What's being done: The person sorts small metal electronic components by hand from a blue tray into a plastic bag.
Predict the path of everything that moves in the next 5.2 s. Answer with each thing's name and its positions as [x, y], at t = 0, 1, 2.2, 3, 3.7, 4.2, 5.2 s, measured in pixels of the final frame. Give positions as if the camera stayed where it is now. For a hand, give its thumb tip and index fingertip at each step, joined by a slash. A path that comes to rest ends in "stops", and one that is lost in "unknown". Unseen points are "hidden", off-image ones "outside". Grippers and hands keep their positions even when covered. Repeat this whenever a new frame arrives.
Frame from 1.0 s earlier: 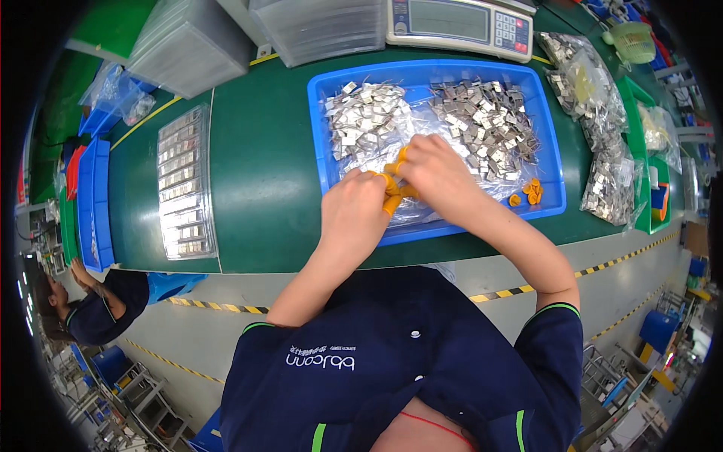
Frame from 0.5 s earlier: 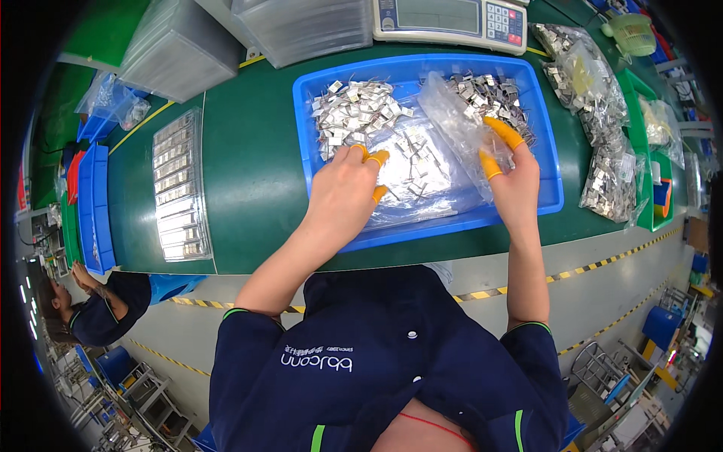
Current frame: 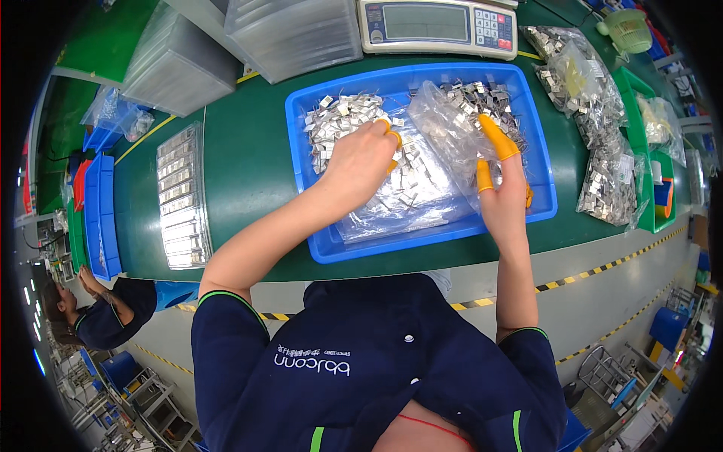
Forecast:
clear plastic bag: [420, 175] [398, 178] stops
small metal component: hidden [339, 160] [327, 174] [349, 187] [360, 240] hidden hidden
small metal component: hidden hidden hidden [379, 181] [368, 238] [452, 150] hidden
left hand: [389, 162]/[388, 145] [331, 172]/[329, 151] [309, 179]/[320, 161] [338, 196]/[339, 174] [352, 248]/[356, 229] [378, 210]/[386, 186] [323, 188]/[296, 152]
right hand: [482, 162]/[484, 131] [404, 185]/[411, 179] [403, 195]/[401, 179] [381, 189]/[380, 170] [367, 267]/[371, 214] [456, 164]/[459, 145] [462, 144]/[459, 110]

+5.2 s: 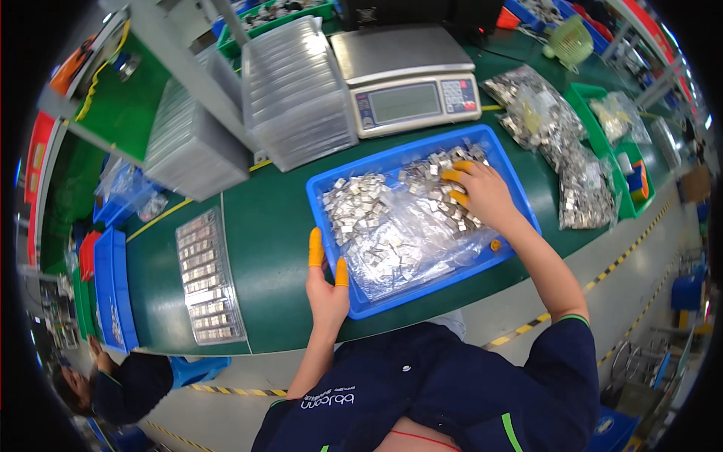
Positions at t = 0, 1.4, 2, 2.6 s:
left hand: [345, 261]/[317, 232] [286, 314]/[275, 307] stops
right hand: [452, 203]/[445, 175] [198, 136]/[196, 120] [195, 129]/[196, 120] [198, 121]/[189, 119]

